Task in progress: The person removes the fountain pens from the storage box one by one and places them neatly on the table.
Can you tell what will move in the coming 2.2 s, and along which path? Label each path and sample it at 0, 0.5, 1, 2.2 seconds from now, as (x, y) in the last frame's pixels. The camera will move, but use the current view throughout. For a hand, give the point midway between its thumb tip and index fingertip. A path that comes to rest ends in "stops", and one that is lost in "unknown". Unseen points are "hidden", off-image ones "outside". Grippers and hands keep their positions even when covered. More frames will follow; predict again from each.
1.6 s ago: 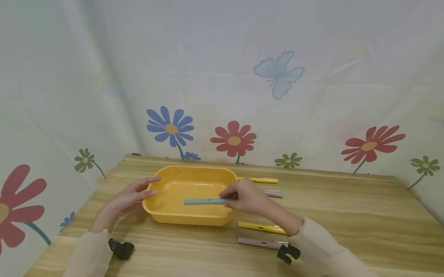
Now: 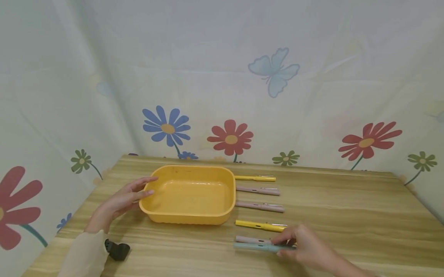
light blue fountain pen: (263, 247) (266, 258) (265, 263) hidden
right hand: (267, 246) (271, 256) (270, 263) unknown

